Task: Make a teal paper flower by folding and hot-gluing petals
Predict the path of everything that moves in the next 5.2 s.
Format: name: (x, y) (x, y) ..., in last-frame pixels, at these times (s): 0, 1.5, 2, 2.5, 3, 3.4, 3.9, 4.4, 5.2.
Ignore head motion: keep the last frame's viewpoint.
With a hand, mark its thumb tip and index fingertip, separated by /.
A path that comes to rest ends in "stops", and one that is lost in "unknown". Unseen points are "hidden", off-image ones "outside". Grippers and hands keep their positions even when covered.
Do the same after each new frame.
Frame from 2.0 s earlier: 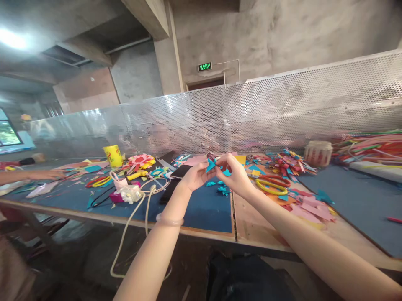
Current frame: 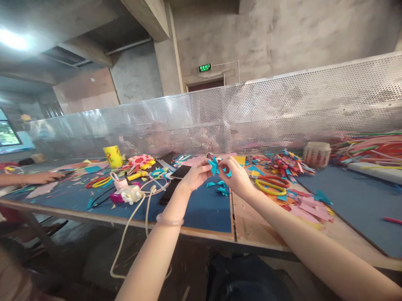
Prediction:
left hand: (212, 167)/(212, 163) (216, 166)/(218, 160) (217, 167)/(218, 168) (220, 170)/(218, 166) (217, 171)/(218, 167) (217, 171)/(217, 168) (216, 172)/(218, 168) (217, 173)/(218, 169) (217, 165)/(217, 167)

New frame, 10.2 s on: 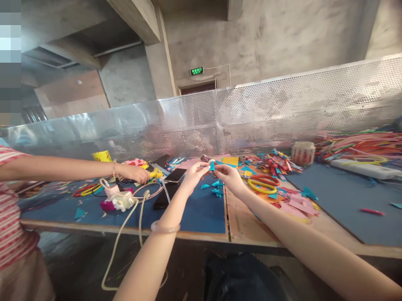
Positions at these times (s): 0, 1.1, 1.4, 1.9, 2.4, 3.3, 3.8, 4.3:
black smartphone: (175, 176) (175, 176) (175, 176) (175, 176) (173, 179) (175, 185) (170, 190) (167, 193)
left hand: (209, 167)/(210, 166) (210, 168)/(211, 165) (210, 168)/(211, 165) (211, 169)/(211, 166) (191, 178)/(188, 174) (181, 194)/(174, 191) (173, 197)/(167, 193) (200, 215)/(193, 201)

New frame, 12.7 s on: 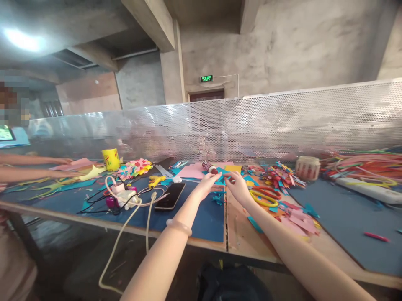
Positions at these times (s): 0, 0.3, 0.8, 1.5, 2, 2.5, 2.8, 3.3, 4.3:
left hand: (223, 171)/(221, 176) (221, 171)/(219, 175) (221, 174)/(222, 176) (219, 174)/(220, 176) (220, 175)/(222, 174) (220, 177)/(220, 175) (222, 177)/(220, 176) (223, 179)/(221, 180) (223, 183)/(223, 181)

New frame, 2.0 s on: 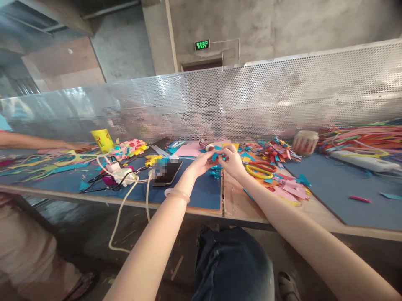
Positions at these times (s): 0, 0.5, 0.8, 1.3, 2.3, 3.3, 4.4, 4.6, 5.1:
left hand: (216, 151)/(218, 150) (216, 152)/(216, 151) (218, 152)/(217, 152) (219, 155)/(217, 156) (220, 158)/(219, 157) (221, 159)/(219, 160) stops
right hand: (220, 157)/(216, 155) (220, 152)/(219, 152) (219, 154)/(219, 154) (220, 157)/(220, 157) (219, 159)/(220, 160) stops

